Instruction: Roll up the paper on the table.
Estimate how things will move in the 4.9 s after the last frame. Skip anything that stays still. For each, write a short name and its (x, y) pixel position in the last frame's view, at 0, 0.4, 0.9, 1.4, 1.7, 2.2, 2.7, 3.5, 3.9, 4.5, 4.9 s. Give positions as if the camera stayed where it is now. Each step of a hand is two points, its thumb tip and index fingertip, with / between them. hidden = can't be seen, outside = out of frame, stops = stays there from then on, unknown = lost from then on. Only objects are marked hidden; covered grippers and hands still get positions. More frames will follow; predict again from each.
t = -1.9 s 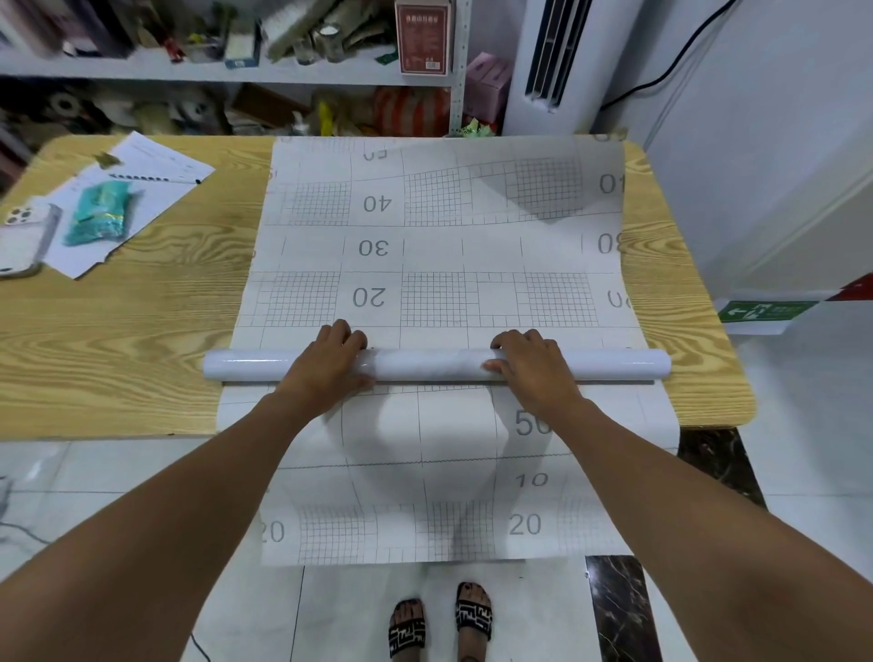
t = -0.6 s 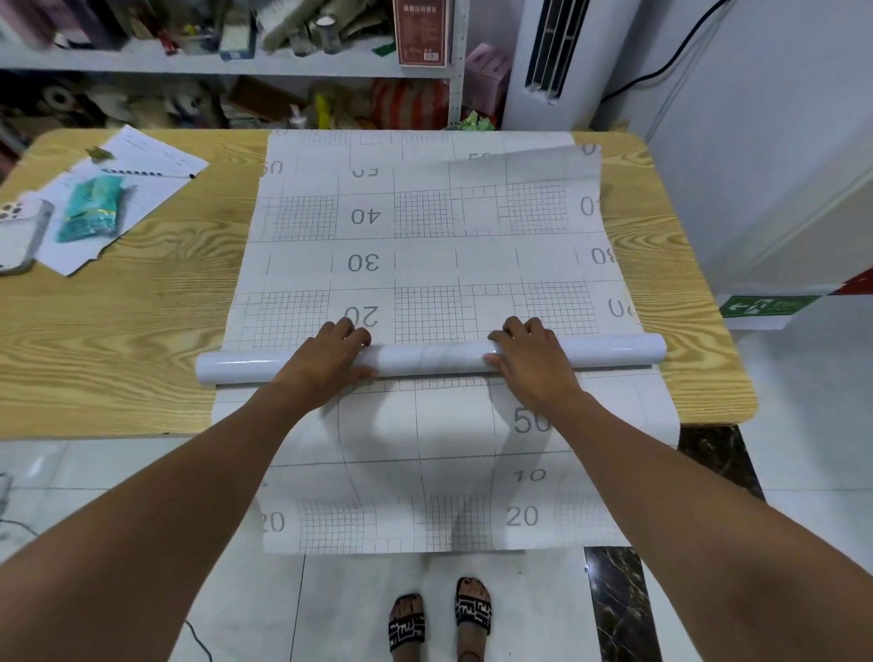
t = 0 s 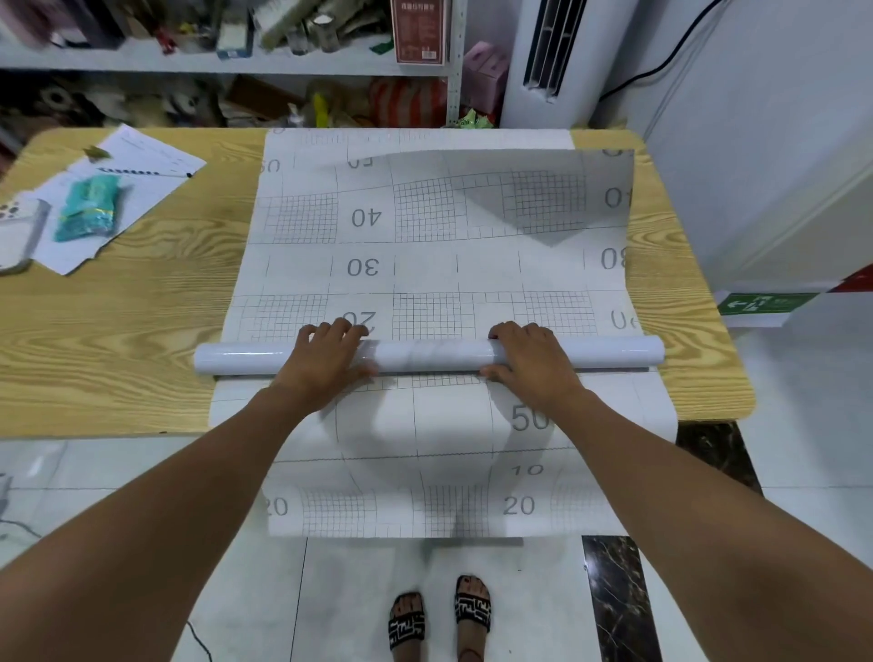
glossy white paper roll: (430, 355) (427, 356) (427, 352) (425, 353) (429, 353) (429, 347) (429, 335) (427, 341) (428, 335) stops
left hand: (372, 369)/(358, 335) (366, 373)/(358, 339) (358, 353)/(352, 334) (358, 378)/(352, 338) (357, 371)/(351, 342) (355, 359)/(348, 336) (363, 350)/(355, 311) (362, 333)/(351, 328) (369, 349)/(361, 317) stops
right hand: (482, 364)/(494, 338) (485, 351)/(488, 329) (478, 364)/(489, 333) (482, 349)/(489, 328) (487, 348)/(494, 333) (484, 354)/(495, 327) (478, 343)/(490, 311) (490, 323)/(492, 319) (482, 325)/(494, 313) (478, 331)/(489, 313) (485, 318)/(489, 305)

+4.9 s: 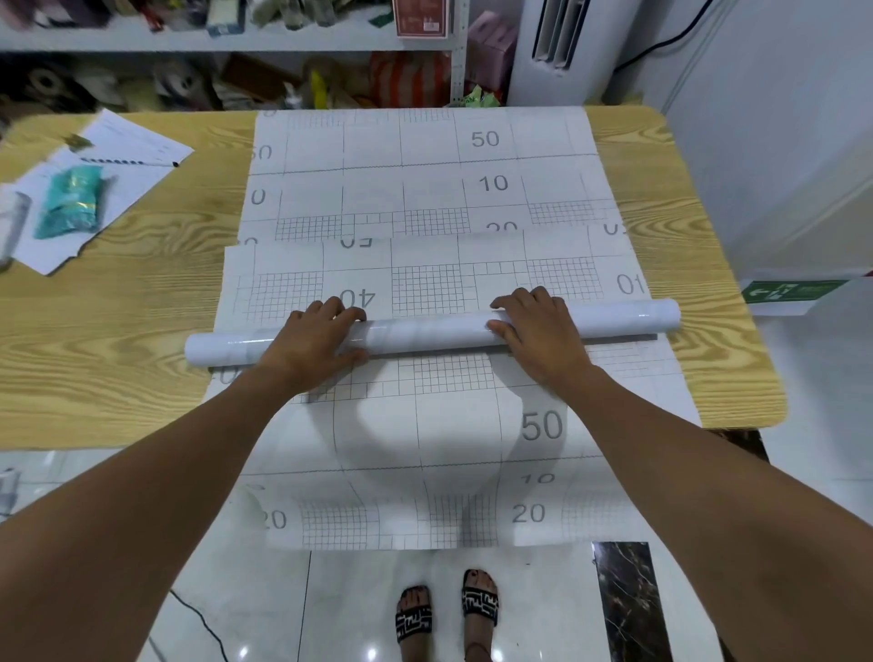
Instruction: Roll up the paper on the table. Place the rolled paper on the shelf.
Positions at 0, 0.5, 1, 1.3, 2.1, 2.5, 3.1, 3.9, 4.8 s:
glossy white paper roll: (432, 333) (428, 324) (429, 314) (428, 308) (424, 288) (425, 277) (427, 255) (401, 96) hidden
left hand: (367, 349)/(360, 314) (358, 320)/(353, 305) (361, 334)/(358, 299) (359, 309)/(350, 290) (357, 287)/(347, 277) (358, 302)/(351, 257) (377, 277)/(363, 230) (305, 121)/(288, 75) unknown
right hand: (493, 319)/(498, 304) (482, 324)/(490, 299) (481, 307)/(493, 297) (477, 324)/(495, 292) (482, 304)/(494, 275) (487, 271)/(487, 252) (460, 269)/(482, 241) (463, 116)/(500, 71) outside

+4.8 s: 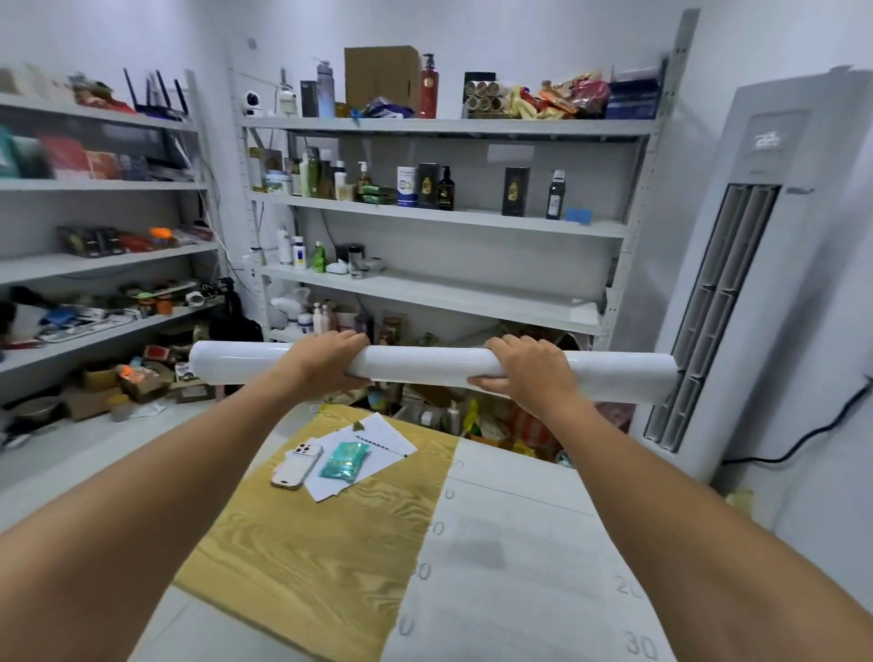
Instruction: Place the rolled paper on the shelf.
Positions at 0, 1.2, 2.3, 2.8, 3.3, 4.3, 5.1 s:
glossy white paper roll: (432, 366) (301, 282) (305, 216) (344, 226) (391, 229) (452, 256) (509, 292)
left hand: (367, 380)/(365, 349) (255, 287)/(255, 271) (282, 217)/(284, 205) (327, 228)/(328, 218) (373, 229)/(375, 220) (436, 256)/(440, 249) (490, 290)/(493, 285)
right hand: (471, 379)/(494, 355) (318, 288)/(339, 275) (318, 225)/(333, 218) (355, 233)/(372, 230) (401, 238)/(412, 233) (459, 260)/(472, 257) (517, 295)/(526, 291)

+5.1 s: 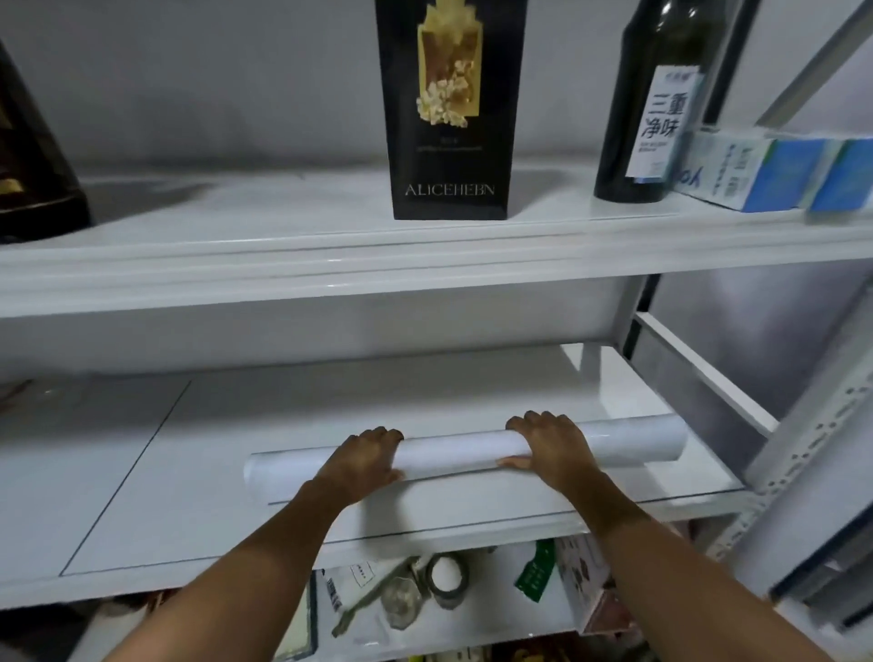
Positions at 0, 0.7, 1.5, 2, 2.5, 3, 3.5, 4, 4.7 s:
glossy white paper roll: (464, 453) (465, 423) (457, 412) (465, 431) (458, 416) (460, 422) (466, 439) (465, 425) (459, 409)
left hand: (404, 470)/(400, 433) (410, 439)/(409, 400) (403, 431)/(406, 383) (406, 485)/(401, 412) (385, 466)/(393, 404) (394, 478)/(397, 408) (406, 492)/(405, 416) (387, 469)/(395, 409) (397, 467)/(393, 397)
right hand: (499, 463)/(511, 430) (489, 433)/(491, 396) (484, 430)/(484, 377) (491, 461)/(490, 393) (502, 445)/(493, 391) (497, 465)/(489, 395) (485, 445)/(490, 398) (496, 444)/(492, 395) (494, 435)/(489, 386)

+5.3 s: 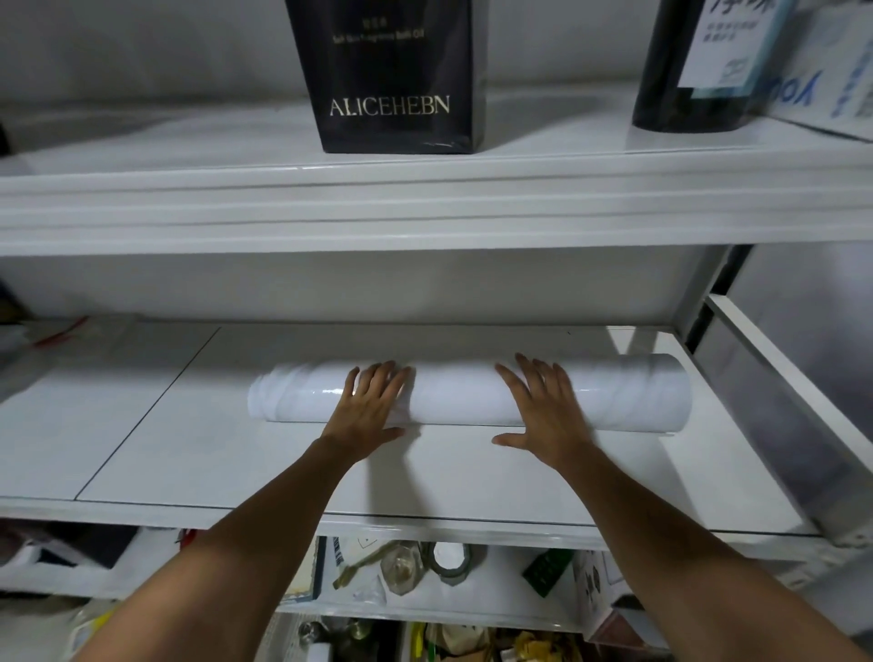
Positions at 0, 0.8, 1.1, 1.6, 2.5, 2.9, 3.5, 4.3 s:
glossy white paper roll: (468, 393) (459, 408) (453, 414) (458, 430) stops
left hand: (396, 450)/(400, 377) (406, 396)/(411, 358) (392, 408)/(399, 365) (444, 383)/(444, 330) unknown
right hand: (495, 448)/(505, 371) (484, 395)/(489, 358) (478, 412)/(482, 374) (504, 380)/(514, 328) unknown

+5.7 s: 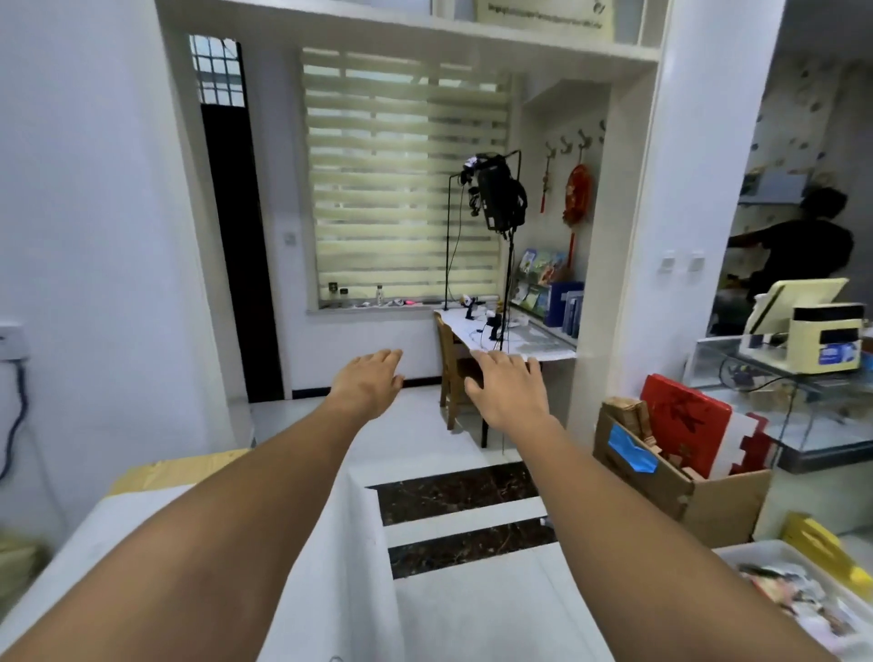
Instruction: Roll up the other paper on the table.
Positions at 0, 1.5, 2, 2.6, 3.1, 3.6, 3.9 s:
white grid-printed paper sheet: (307, 580) (307, 580) (307, 580) (307, 580) outside outside outside
left hand: (401, 369)/(399, 341) (286, 408)/(265, 402) (240, 500)/(210, 501) (260, 550)/(223, 573) (259, 572)/(207, 587) (260, 552)/(223, 574) (284, 551)/(242, 558)
right hand: (470, 372)/(477, 344) (313, 380)/(299, 370) (262, 449)/(238, 445) (246, 491)/(222, 494) (267, 533)/(240, 536) (234, 558)/(203, 555) (230, 558)/(203, 557)

